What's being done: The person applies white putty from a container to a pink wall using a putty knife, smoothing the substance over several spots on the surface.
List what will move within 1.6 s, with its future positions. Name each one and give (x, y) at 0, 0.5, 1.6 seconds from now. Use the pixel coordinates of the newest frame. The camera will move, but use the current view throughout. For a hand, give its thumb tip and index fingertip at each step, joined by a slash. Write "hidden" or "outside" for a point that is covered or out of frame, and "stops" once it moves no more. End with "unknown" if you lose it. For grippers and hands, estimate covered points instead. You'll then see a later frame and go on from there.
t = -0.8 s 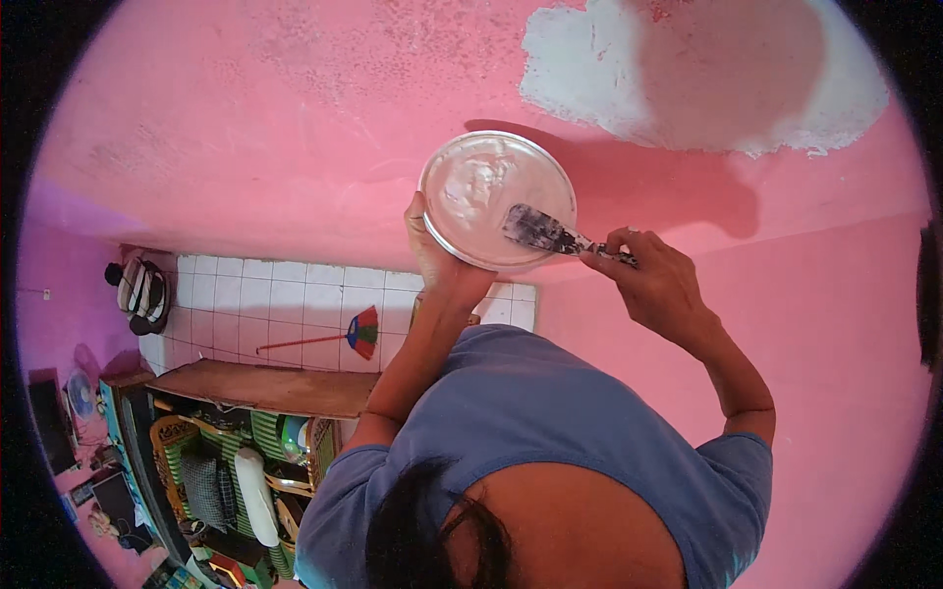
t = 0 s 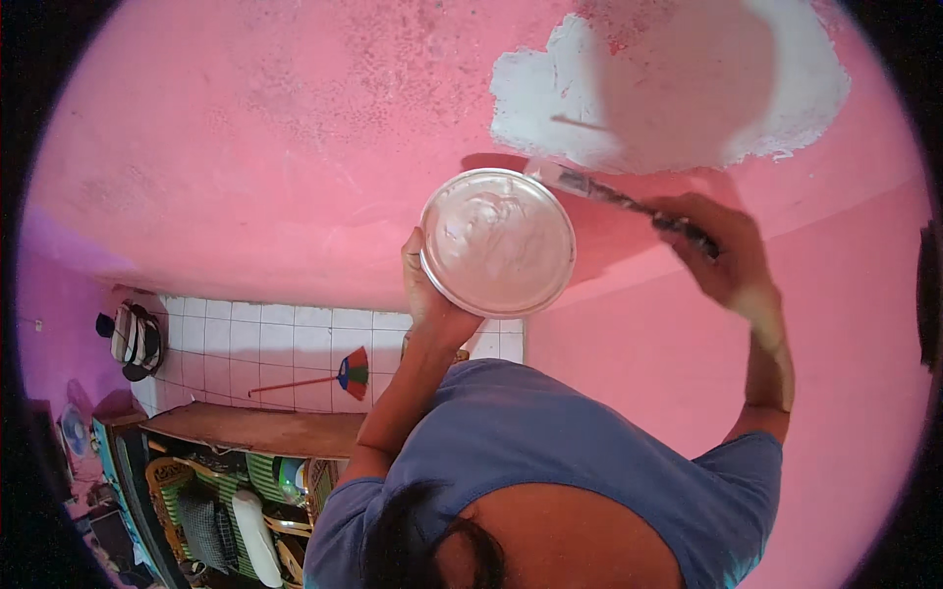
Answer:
black-handled putty knife: (619, 199) (594, 74) outside
right hand: (661, 240)/(648, 205) (652, 63)/(659, 44) outside

